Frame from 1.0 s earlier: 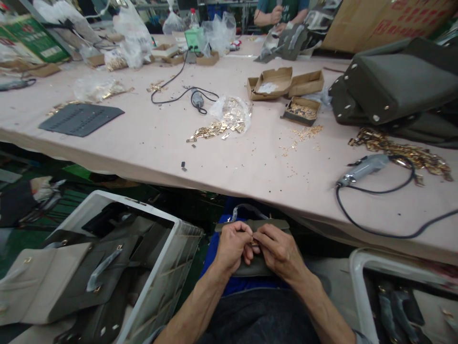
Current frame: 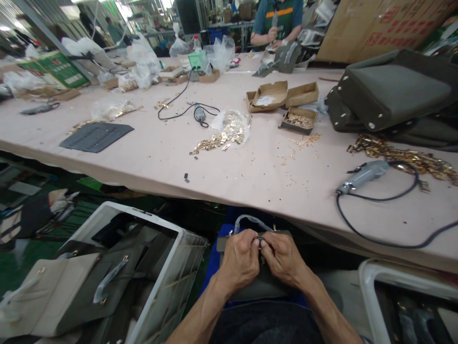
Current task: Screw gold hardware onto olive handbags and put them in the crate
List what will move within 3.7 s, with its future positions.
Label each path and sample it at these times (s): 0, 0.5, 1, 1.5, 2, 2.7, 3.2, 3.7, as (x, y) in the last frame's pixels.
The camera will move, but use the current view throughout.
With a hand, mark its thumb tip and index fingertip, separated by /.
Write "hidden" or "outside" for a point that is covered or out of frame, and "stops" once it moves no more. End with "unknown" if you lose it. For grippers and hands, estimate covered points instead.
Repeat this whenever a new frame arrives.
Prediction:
olive handbag with wrapped handle: (258, 273) (261, 279) (260, 278) (259, 275) (260, 278) (262, 283) (264, 289) (268, 298)
gold clasp piece: (259, 240) (262, 238) (263, 236) (262, 238) (262, 239) (264, 244) (266, 246) (269, 254)
left hand: (257, 240)/(260, 248) (263, 242)/(260, 254) (263, 244)/(266, 244) (258, 245)/(260, 245) (260, 246)/(261, 247) (262, 244)/(264, 250) (263, 248)/(267, 256) (267, 257)/(271, 265)
right hand: (263, 241)/(267, 254) (266, 236)/(277, 255) (266, 235)/(274, 252) (266, 239)/(272, 256) (266, 234)/(273, 251) (267, 243)/(267, 252) (270, 248)/(264, 248) (275, 257)/(267, 258)

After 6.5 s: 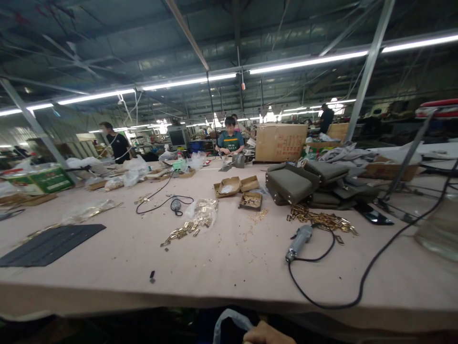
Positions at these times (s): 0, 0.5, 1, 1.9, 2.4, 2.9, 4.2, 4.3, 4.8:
gold clasp piece: hidden hidden (246, 330) hidden hidden (219, 326) (247, 339) (247, 339) (244, 342)
small gold backing plate: hidden hidden hidden hidden hidden (192, 246) (246, 330) (246, 331) (244, 336)

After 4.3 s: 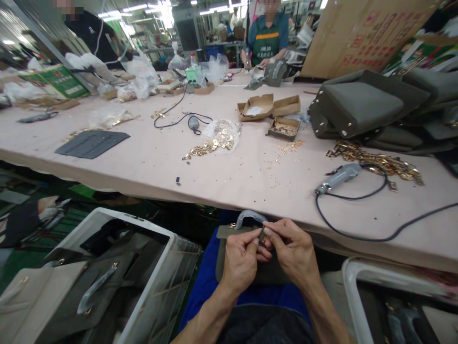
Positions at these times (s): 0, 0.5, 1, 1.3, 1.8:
small gold backing plate: (263, 235) (260, 237) (261, 243) (260, 245) (262, 241)
left hand: (263, 236)/(269, 229) (261, 238)/(269, 230) (263, 242)/(271, 239) (261, 244)/(269, 242) (267, 247)/(272, 244)
right hand: (267, 229)/(262, 223) (265, 231)/(261, 225) (265, 242)/(257, 234) (262, 247)/(256, 242) (267, 244)/(260, 237)

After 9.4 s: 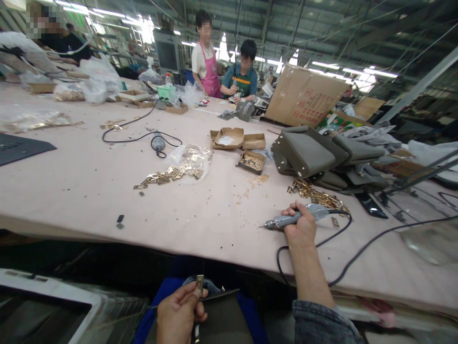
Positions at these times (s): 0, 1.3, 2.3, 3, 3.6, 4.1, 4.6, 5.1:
olive handbag with wrapped handle: (211, 323) (209, 328) outside outside outside outside (200, 343) (200, 339)
gold clasp piece: (200, 285) (199, 286) (202, 289) (200, 295) (203, 295) (206, 295) (208, 289) (208, 288)
small gold backing plate: (200, 282) (199, 283) (203, 286) (200, 293) (204, 293) (207, 293) (209, 287) (209, 285)
grey corded electric screwdriver: (297, 217) (299, 219) (320, 235) (234, 295) (208, 309) (306, 315) (312, 237) (306, 235)
left hand: (205, 284)/(203, 285) (203, 288)/(201, 286) (205, 291)/(207, 295) (200, 302)/(207, 298) (197, 304)/(201, 313) (207, 300)/(210, 297) (204, 297)/(212, 287) (208, 294)/(213, 283)
right hand: (295, 201)/(300, 207) (296, 203)/(302, 209) (309, 220)/(315, 225) (209, 276)/(219, 272) (178, 306)/(182, 304) (283, 320)/(282, 304) (312, 221)/(318, 227) (306, 220)/(311, 226)

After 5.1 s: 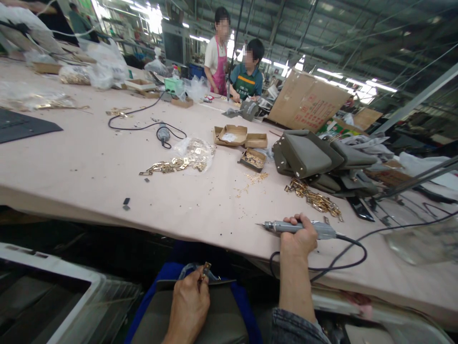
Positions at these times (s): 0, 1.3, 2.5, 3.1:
olive handbag with wrapped handle: (197, 313) (192, 325) (187, 334) (195, 336)
gold clasp piece: (205, 270) (205, 269) (200, 278) (209, 282)
small gold backing plate: (206, 269) (205, 267) (201, 275) (210, 281)
grey corded electric screwdriver: (299, 228) (309, 240) (225, 289) (235, 282)
left hand: (205, 275)/(210, 267) (201, 280)/(210, 276) (199, 283)/(207, 278) (206, 289)/(213, 285)
right hand: (300, 215)/(305, 221) (303, 227)/(307, 232) (197, 282)/(203, 276) (203, 306)/(206, 295)

